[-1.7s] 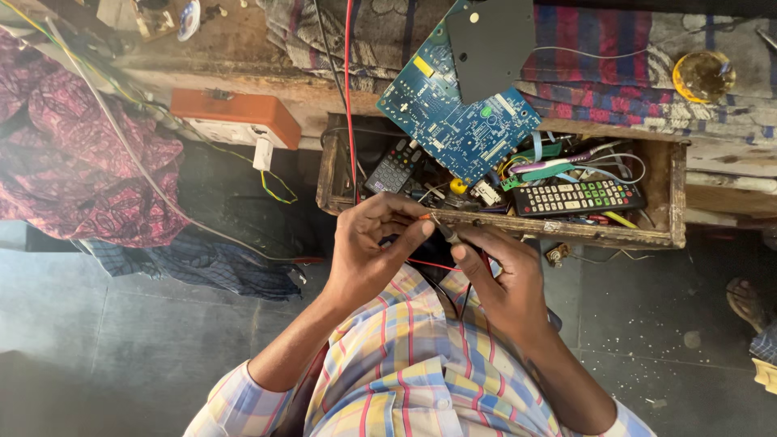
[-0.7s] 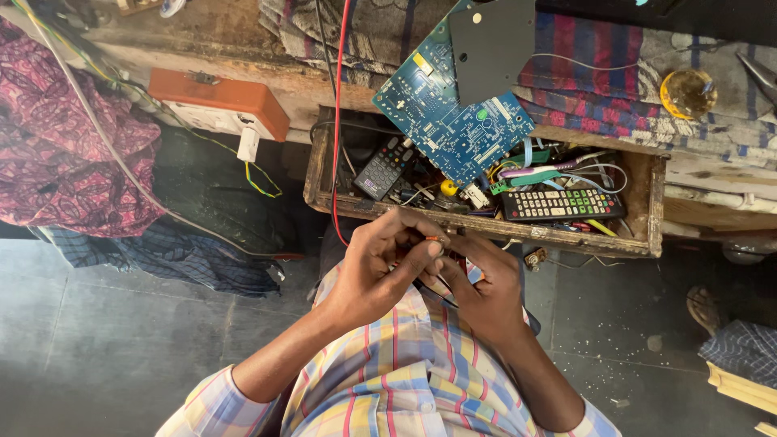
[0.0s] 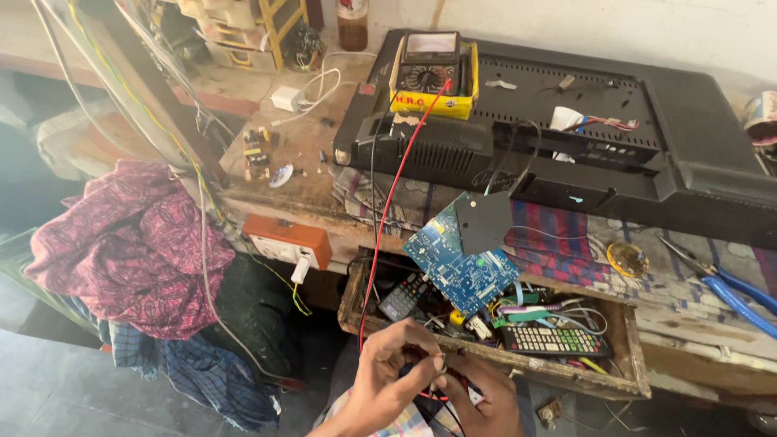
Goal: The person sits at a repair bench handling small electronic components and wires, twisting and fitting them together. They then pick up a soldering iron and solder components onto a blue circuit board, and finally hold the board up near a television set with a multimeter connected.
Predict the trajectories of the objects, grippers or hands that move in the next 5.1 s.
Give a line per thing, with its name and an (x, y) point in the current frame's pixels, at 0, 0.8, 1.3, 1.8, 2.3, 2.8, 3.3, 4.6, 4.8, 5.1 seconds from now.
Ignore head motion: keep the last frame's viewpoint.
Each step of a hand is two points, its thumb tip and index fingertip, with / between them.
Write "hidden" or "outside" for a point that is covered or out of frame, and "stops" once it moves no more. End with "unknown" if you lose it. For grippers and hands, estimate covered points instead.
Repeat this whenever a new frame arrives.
small orange electronic component: (442, 359) (440, 353) (439, 354) (434, 350) (429, 347) (425, 344) (444, 365) hidden hidden (451, 366)
red multimeter probe: (461, 390) (450, 383) (463, 375) (501, 412) (454, 374) (472, 373) (455, 382) hidden hidden hidden
black multimeter probe: hidden hidden hidden (416, 395) (431, 381) (431, 379) (441, 392) hidden hidden hidden
left hand: (436, 360)/(433, 355) (441, 358)/(444, 355) (438, 360)/(441, 357) (433, 355)/(436, 356) (427, 353)/(432, 353) (427, 349)/(429, 349) (444, 370)/(446, 367) (448, 364)/(448, 358) (445, 379)/(447, 371) (453, 373)/(451, 364)
right hand: (442, 377)/(445, 358) (463, 364)/(458, 348) (480, 379)/(499, 361) (515, 365)/(500, 356) (458, 377)/(462, 356) (476, 383)/(470, 348) (460, 372)/(462, 359) (457, 369)/(458, 358) (476, 373)/(478, 360) (464, 369)/(467, 355)

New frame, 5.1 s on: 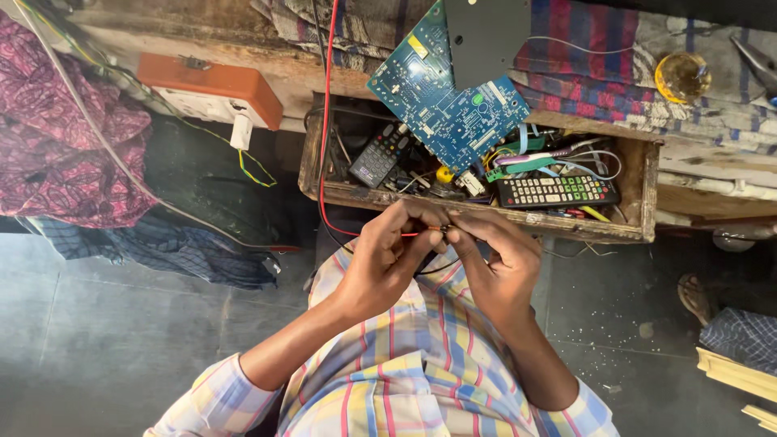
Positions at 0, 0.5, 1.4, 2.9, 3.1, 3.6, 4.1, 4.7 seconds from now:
small orange electronic component: (437, 228) hidden hidden hidden (532, 196) (525, 185) (526, 186) (490, 200)
round yellow flux tin: (682, 78) (682, 78) (682, 78) (617, 120) (548, 165) (541, 187) (541, 189) (707, 93)
left hand: (439, 235)/(437, 226) (430, 232)/(435, 223) (432, 229)/(433, 219) (468, 219)/(468, 206) (527, 207)/(528, 190) (515, 188)/(523, 173) (515, 193)/(522, 177) (478, 201)/(480, 193)
right hand: (452, 229)/(455, 214) (452, 235)/(457, 217) (444, 230)/(447, 215) (584, 150)/(689, 98) (525, 199)/(621, 138) (502, 204)/(587, 144) (502, 208)/(585, 147) (653, 94)/(759, 61)

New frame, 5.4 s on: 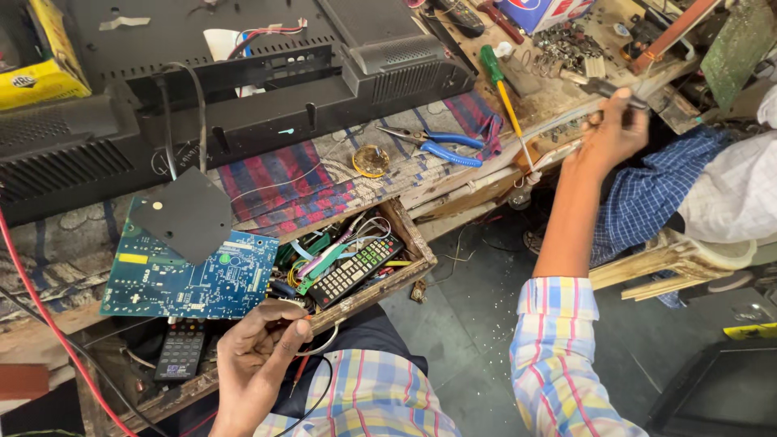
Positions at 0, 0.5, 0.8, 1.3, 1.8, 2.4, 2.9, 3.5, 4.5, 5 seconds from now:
small orange electronic component: (308, 318) (322, 309) (323, 306) (328, 308) stops
black-handled soldering iron: (603, 89) (497, 188) (426, 255) (413, 256) (411, 262) stops
left hand: (299, 326)/(299, 315) (312, 316)/(315, 312) (314, 311)/(320, 303) (320, 307)/(328, 304) stops

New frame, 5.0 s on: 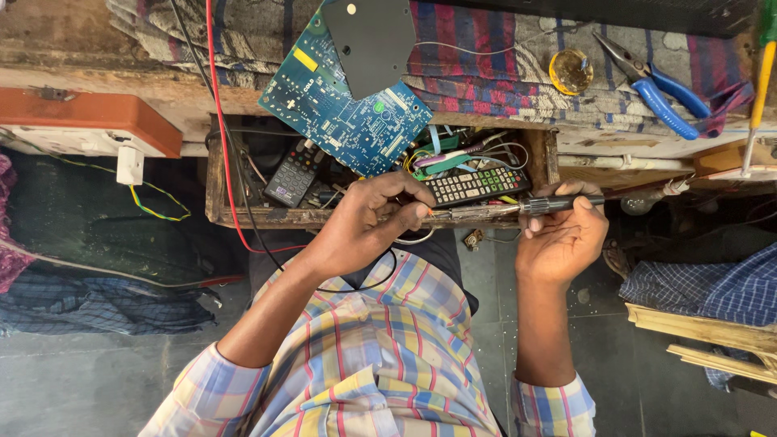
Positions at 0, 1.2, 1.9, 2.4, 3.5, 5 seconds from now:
black-handled soldering iron: (528, 208) outside hidden hidden hidden hidden
left hand: (425, 211)/(432, 207) (387, 209)/(393, 202) (400, 215)/(404, 207) (412, 210)/(416, 202) stops
right hand: (588, 203)/(568, 193) outside outside unknown

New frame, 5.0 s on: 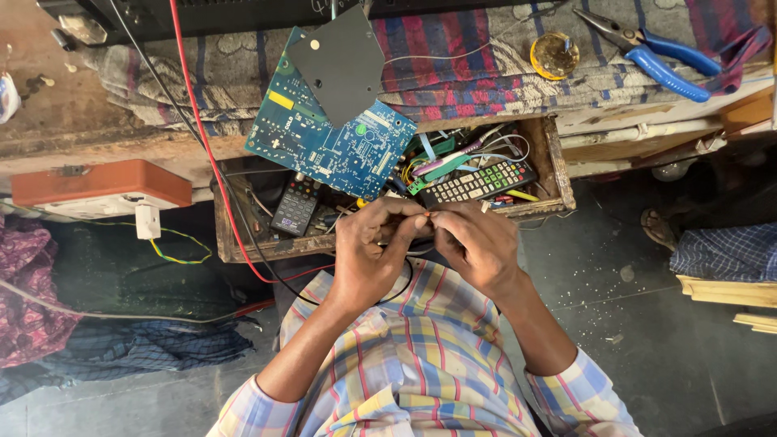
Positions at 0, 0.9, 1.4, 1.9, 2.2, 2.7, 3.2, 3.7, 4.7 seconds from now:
left hand: (419, 219)/(420, 213) (411, 215)/(414, 206) (415, 215)/(419, 211) (416, 214)/(418, 208) (419, 221)/(422, 212) (403, 210)/(409, 203) (412, 215)/(414, 209) (394, 209)/(400, 202) (407, 217)/(412, 213)
right hand: (437, 221)/(437, 213) (438, 221)/(434, 208) (436, 219)/(431, 211) (439, 217)/(432, 211) (436, 218)/(435, 220) (453, 200)/(447, 212) (433, 210)/(430, 212) (438, 205)/(438, 211) (443, 229)/(443, 220)

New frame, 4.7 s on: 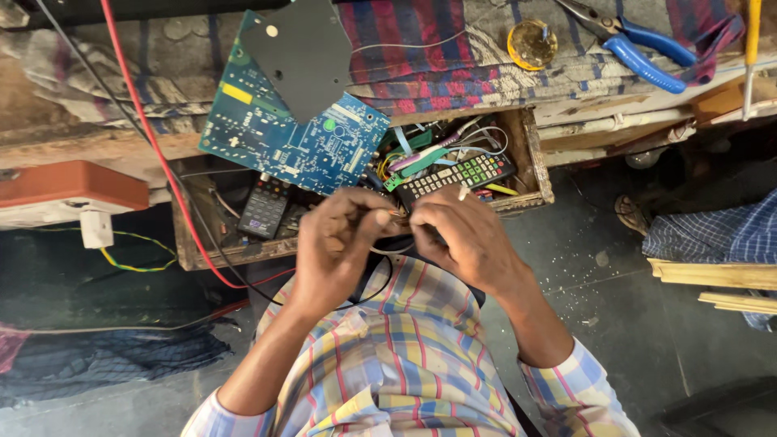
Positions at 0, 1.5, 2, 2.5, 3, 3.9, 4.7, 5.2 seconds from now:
small orange electronic component: (396, 214) (365, 308) (355, 294) (344, 291) (282, 261) (379, 289) (380, 286) hidden
black remote with white and green buttons: (456, 178) (449, 197) (473, 249) (462, 230) stops
purple and white toothbrush: (425, 151) (425, 151) (425, 151) (421, 194) (460, 236) (449, 201) stops
left hand: (384, 214)/(389, 210) (361, 312)/(349, 299) (346, 303)/(344, 288) (334, 297)/(337, 281) (274, 268)/(270, 258) (375, 299)/(368, 289) (373, 292)/(372, 281) (370, 267)/(374, 259)
right hand: (421, 225)/(421, 216) (504, 212)/(491, 181) (513, 256)/(489, 231) (455, 215)/(444, 181) (480, 247)/(459, 234) (390, 303)/(390, 292) (404, 280)/(406, 261) (479, 154)/(494, 144)

